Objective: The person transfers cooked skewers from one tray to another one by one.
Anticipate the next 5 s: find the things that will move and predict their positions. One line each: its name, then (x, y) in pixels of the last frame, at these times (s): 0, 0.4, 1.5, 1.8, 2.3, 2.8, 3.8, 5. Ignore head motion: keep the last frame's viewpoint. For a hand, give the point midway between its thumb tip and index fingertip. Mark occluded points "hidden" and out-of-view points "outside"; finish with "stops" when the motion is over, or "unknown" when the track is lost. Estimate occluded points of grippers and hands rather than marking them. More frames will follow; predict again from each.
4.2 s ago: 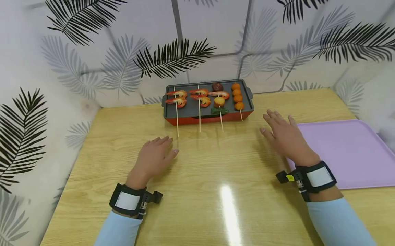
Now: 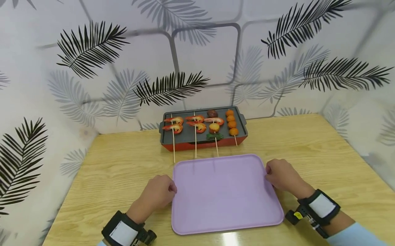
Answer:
purple plastic tray: (223, 193) (215, 194) stops
orange meatball skewer: (233, 126) (233, 126) (233, 126) (232, 126) (237, 131) (245, 162) (247, 182) (246, 182)
left hand: (177, 187) (169, 189) (168, 187) (167, 187) (168, 187) (169, 188) (169, 188) (168, 185)
right hand: (262, 171) (253, 171) (232, 142) (233, 142) (239, 150) (247, 182) (250, 200) (252, 174)

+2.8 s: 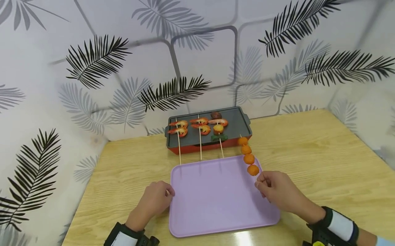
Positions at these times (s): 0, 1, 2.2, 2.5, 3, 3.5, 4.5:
orange meatball skewer: (250, 161) (253, 181) stops
mixed vegetable and shrimp skewer: (218, 129) (218, 129) (218, 129) (218, 129) (218, 129) (219, 130) (227, 160)
left hand: (176, 190) (176, 190) (175, 187) (184, 163) (216, 142) (223, 145) (230, 179)
right hand: (253, 181) (257, 199) (258, 173) stops

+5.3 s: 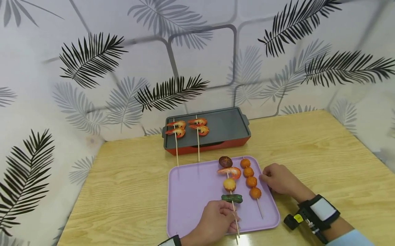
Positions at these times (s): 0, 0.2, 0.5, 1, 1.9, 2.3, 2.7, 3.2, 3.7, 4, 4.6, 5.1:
two-shrimp skewer: (198, 133) (198, 133) (198, 133) (198, 133) (198, 133) (198, 133) (200, 132) (205, 129) (206, 158) (208, 177) (205, 187) (206, 189)
left hand: (233, 207) (234, 207) (237, 209) (235, 207) (199, 149) (202, 147) (204, 145) (210, 148) (210, 181) (211, 200) (212, 209) (213, 211)

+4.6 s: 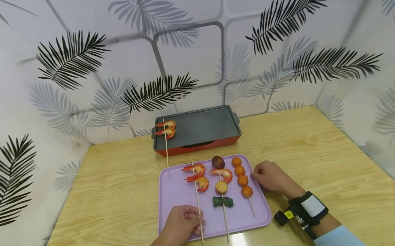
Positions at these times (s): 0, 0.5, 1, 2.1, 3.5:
left hand: (203, 209) (204, 211) (206, 212) (171, 150) unknown

